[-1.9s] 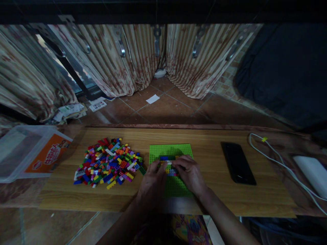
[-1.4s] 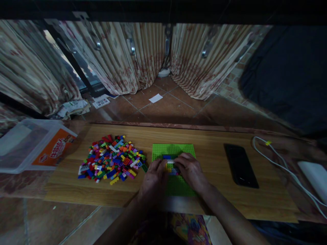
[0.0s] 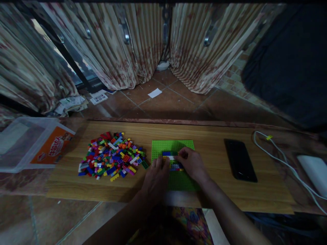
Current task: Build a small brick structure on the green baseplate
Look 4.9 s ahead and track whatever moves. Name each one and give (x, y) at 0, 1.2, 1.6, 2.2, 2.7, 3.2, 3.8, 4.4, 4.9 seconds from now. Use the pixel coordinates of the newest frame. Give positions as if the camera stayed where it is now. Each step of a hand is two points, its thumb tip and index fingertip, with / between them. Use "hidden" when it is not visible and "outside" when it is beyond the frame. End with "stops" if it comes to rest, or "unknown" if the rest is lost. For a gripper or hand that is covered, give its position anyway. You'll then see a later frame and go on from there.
small orange brick: hidden hidden hidden hidden (137, 183) (172, 185) (177, 161) stops
left hand: (166, 170)/(170, 163) (176, 195)/(179, 180) (137, 202)/(140, 187) (133, 199)/(137, 184) (134, 194)/(138, 182) (171, 184)/(171, 186) (163, 180)/(166, 175) stops
right hand: (176, 155)/(179, 157) (150, 173)/(148, 173) (140, 174)/(137, 175) (128, 162)/(124, 163) (141, 185)/(135, 181) (172, 189)/(169, 185) (179, 163)/(175, 160) stops

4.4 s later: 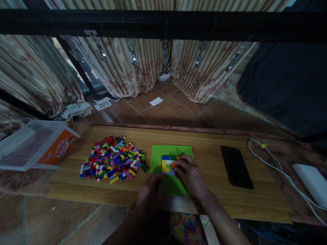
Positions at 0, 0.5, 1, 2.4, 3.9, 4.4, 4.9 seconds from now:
left hand: (160, 183)/(164, 179) (160, 184)/(164, 179) (164, 184)/(168, 176) (154, 197)/(159, 185) unknown
right hand: (176, 167)/(172, 164) (175, 168)/(173, 164) (186, 167)/(181, 164) (190, 190)/(188, 179) (172, 193)/(170, 184) (150, 200)/(145, 191) (139, 172)/(139, 165)

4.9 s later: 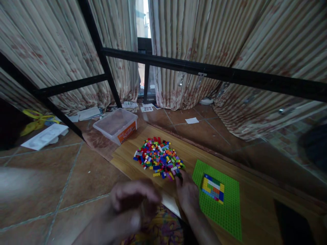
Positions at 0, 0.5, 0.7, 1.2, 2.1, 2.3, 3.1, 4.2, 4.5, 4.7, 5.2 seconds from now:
yellow, pink and green brick cluster: hidden hidden hidden hidden hidden hidden (158, 162) (170, 181) (171, 185) (170, 182) (176, 194)
small light blue brick: hidden hidden hidden hidden hidden hidden (161, 163) (175, 180) (177, 185) (177, 184) (184, 204)
right hand: (179, 176)/(179, 171) (163, 161)/(162, 159) (168, 162)/(167, 161) (161, 161)/(159, 159) (153, 158)/(150, 158) (153, 159)/(151, 159) (159, 164)/(155, 160) (173, 185)/(170, 179) (176, 187)/(172, 185) (180, 185)/(175, 180) (181, 187)/(175, 197)

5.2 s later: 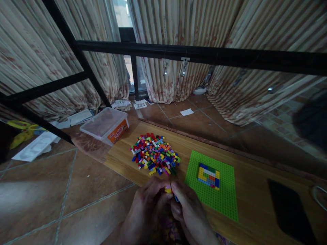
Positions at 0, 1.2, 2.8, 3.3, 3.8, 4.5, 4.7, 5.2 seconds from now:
yellow, pink and green brick cluster: (169, 190) (173, 198) (171, 180) (167, 176) (162, 178) hidden hidden hidden
small light blue brick: (177, 198) hidden hidden (176, 184) (177, 178) (179, 170) (180, 167) (178, 166)
left hand: (170, 195)/(175, 188) (175, 205)/(183, 198) (173, 184)/(174, 181) (165, 180)/(166, 175) (163, 180)/(163, 178) (163, 182)/(162, 184) (162, 171)/(164, 173) (161, 165)/(164, 163)
right hand: (173, 182)/(168, 193) (178, 193)/(176, 201) (174, 180)/(171, 182) (170, 177)/(168, 176) (172, 180)/(170, 177) (176, 178)/(176, 181) (182, 168)/(179, 167) (182, 169)/(177, 163)

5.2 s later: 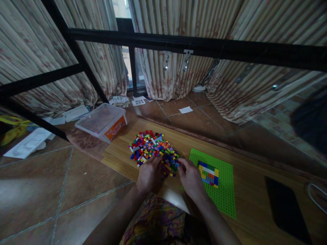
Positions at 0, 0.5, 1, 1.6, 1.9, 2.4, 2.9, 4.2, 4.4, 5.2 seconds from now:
left hand: (160, 163)/(164, 161) (161, 180)/(166, 177) (170, 188)/(172, 198) (169, 189)/(170, 205) (166, 170)/(165, 175) (159, 167)/(162, 163) (158, 178)/(162, 179) (163, 171)/(163, 173) (162, 164)/(163, 165) (159, 176)/(163, 171)
right hand: (181, 167)/(177, 161) (175, 178)/(171, 176) (173, 192)/(168, 193) (173, 194)/(171, 195) (174, 169)/(171, 167) (174, 176)/(170, 174) (162, 182)/(162, 179) (172, 172)/(170, 172) (172, 166)/(169, 163) (168, 176)/(167, 173)

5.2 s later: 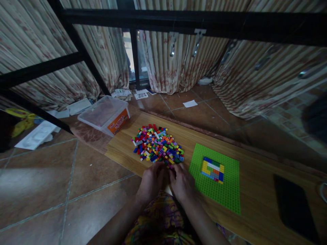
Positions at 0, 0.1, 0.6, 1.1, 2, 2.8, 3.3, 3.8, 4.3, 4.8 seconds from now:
red, orange and green brick cluster: hidden hidden hidden hidden hidden hidden hidden (167, 151) (172, 164) (173, 166)
left hand: (162, 171)/(166, 165) (162, 171)/(166, 166) (166, 172)/(170, 171) (170, 175)/(171, 186) (166, 161)/(168, 163) (140, 130)/(141, 127) (150, 130)/(153, 131) (167, 148)/(166, 149) (172, 163)/(170, 162) (168, 167)/(169, 167)
right hand: (172, 170)/(170, 167) (172, 171)/(170, 167) (171, 171)/(169, 169) (173, 181)/(169, 181) (175, 160)/(171, 158) (175, 168)/(171, 167) (177, 167)/(173, 166) (170, 162)/(169, 153) (177, 163)/(172, 162) (181, 163)/(175, 163)

